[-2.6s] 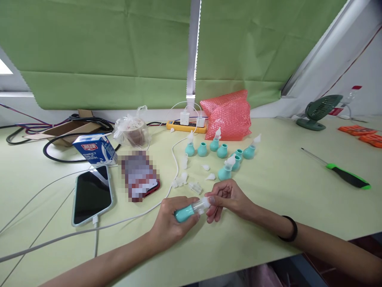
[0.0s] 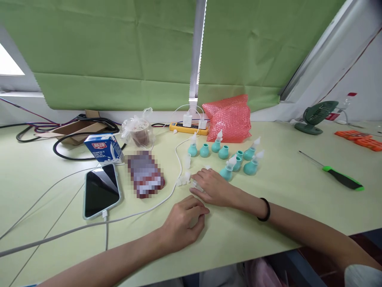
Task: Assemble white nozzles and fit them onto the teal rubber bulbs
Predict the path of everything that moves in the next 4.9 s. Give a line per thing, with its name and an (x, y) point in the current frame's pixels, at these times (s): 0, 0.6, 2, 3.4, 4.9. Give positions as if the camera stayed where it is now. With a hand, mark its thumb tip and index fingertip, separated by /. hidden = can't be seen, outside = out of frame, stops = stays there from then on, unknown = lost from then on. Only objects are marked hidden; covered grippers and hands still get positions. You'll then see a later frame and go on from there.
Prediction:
clear plastic nozzle connector: (196, 187) (202, 183) (211, 184) (205, 195) (204, 195)
left hand: (203, 215)/(212, 216) (193, 197)/(195, 192) (195, 198)/(200, 195) (196, 199)/(202, 194) (191, 204)/(207, 194)
right hand: (192, 189)/(193, 182) (203, 189)/(199, 179) (211, 190)/(212, 179) (204, 202)/(202, 193) (201, 202)/(202, 194)

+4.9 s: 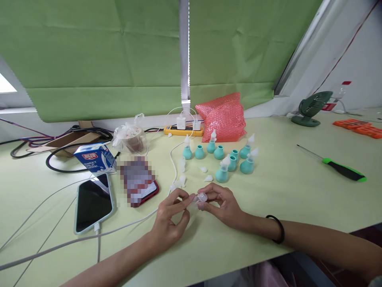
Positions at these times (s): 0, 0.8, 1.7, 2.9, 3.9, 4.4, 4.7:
teal rubber bulb: (200, 152) (200, 152) (200, 152) (197, 154) (201, 201) (212, 204) (212, 203)
clear plastic nozzle connector: (201, 199) (196, 201) (194, 197) (198, 203) (184, 189) (194, 201) (194, 200)
left hand: (188, 210)/(204, 198) (193, 199)/(198, 197) (195, 200)/(196, 193) (202, 204)/(202, 200) (183, 192)/(184, 185) (194, 203)/(198, 199) (196, 202)/(199, 198)
right hand: (199, 207)/(200, 198) (201, 213)/(198, 194) (216, 193)/(213, 195) (204, 150)/(199, 150) (201, 209)/(199, 198) (208, 205)/(206, 201) (209, 203)/(205, 200)

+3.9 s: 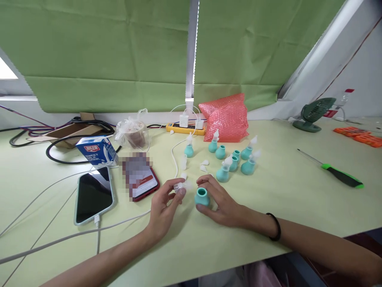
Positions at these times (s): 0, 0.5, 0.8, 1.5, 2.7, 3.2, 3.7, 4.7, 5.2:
teal rubber bulb: (202, 199) (213, 202) (212, 202) (211, 203) (213, 200) (213, 194) stops
clear plastic nozzle connector: (184, 187) (193, 199) (194, 198) (194, 205) (197, 200) (198, 190) (197, 192) (200, 197) (199, 201)
white nozzle tip: hidden hidden (175, 184) (175, 184) hidden (184, 177) (187, 189) (192, 196) (191, 200)
left hand: (183, 190)/(184, 183) (194, 201)/(197, 197) (196, 200)/(198, 196) (198, 210)/(201, 204) (188, 177)/(181, 178) (187, 182)/(185, 178) (187, 192)/(189, 189) (190, 200)/(193, 197) (191, 202)/(195, 205)
right hand: (200, 207)/(198, 196) (206, 203)/(205, 200) (208, 202)/(204, 199) (208, 217)/(207, 210) (200, 213)/(205, 210) (200, 199)/(199, 193) (202, 199)/(199, 190) (206, 206)/(204, 202) (203, 208)/(207, 210)

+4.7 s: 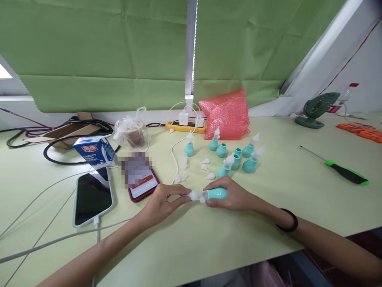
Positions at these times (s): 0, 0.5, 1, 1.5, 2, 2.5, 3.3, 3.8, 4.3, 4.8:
teal rubber bulb: (217, 194) (215, 196) (215, 200) (215, 168) (200, 151) (208, 151) stops
clear plastic nozzle connector: (202, 196) (201, 200) (199, 198) (213, 154) hidden hidden hidden hidden hidden hidden
white nozzle tip: (193, 195) (193, 199) (191, 196) (211, 144) (206, 139) (207, 139) (211, 138) stops
clear plastic nozzle connector: (183, 178) (183, 178) (183, 178) (183, 178) (183, 178) (185, 179) (188, 181) (191, 189) (192, 192) (194, 199)
left hand: (191, 199)/(195, 196) (192, 201)/(197, 204) (189, 198)/(193, 194) (192, 204)/(197, 191) (195, 208)/(199, 199) (198, 194)/(201, 183) (189, 186)/(194, 176) (190, 192)/(195, 186) (194, 197)/(197, 190) (196, 203)/(195, 191)
right hand: (207, 205)/(206, 201) (204, 207)/(209, 209) (203, 204)/(201, 204) (213, 162)/(211, 157) (206, 146)/(204, 141) (205, 141)/(205, 135) (208, 184)/(199, 183) (211, 179)/(200, 177) (207, 191)/(206, 192) (203, 200)/(201, 201)

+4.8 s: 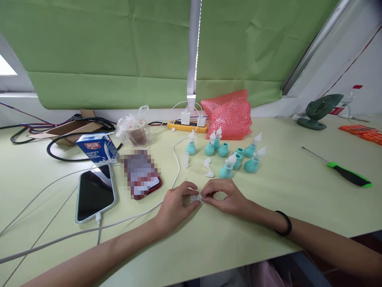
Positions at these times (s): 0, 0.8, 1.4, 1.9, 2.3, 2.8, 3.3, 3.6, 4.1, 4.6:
left hand: (197, 202)/(197, 190) (197, 202)/(197, 200) (198, 202)/(200, 199) stops

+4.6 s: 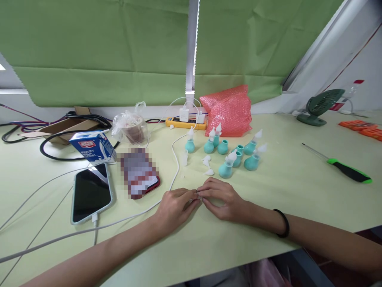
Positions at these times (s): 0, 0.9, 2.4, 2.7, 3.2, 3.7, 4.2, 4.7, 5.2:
teal rubber bulb: (237, 159) (237, 159) (237, 159) (237, 159) (238, 158) (196, 192) (193, 195) (185, 195) (186, 198)
clear plastic nozzle connector: (197, 196) (199, 194) (200, 197) (198, 202) (192, 188) (186, 180) (198, 184) (204, 187) (205, 193)
left hand: (198, 200)/(199, 200) (196, 198)/(197, 177) (197, 201)/(200, 202) (198, 205)/(200, 199) (190, 193)/(195, 182) (188, 185)/(184, 176) (198, 200)/(196, 174) (200, 198)/(195, 188) (199, 201)/(196, 192)
right hand: (205, 201)/(197, 200) (211, 200)/(196, 193) (211, 178)/(206, 173) (245, 143)/(239, 137) (239, 157)/(236, 156) (199, 194)/(195, 187) (199, 191)/(196, 182) (205, 196)/(203, 189) (205, 200)/(212, 201)

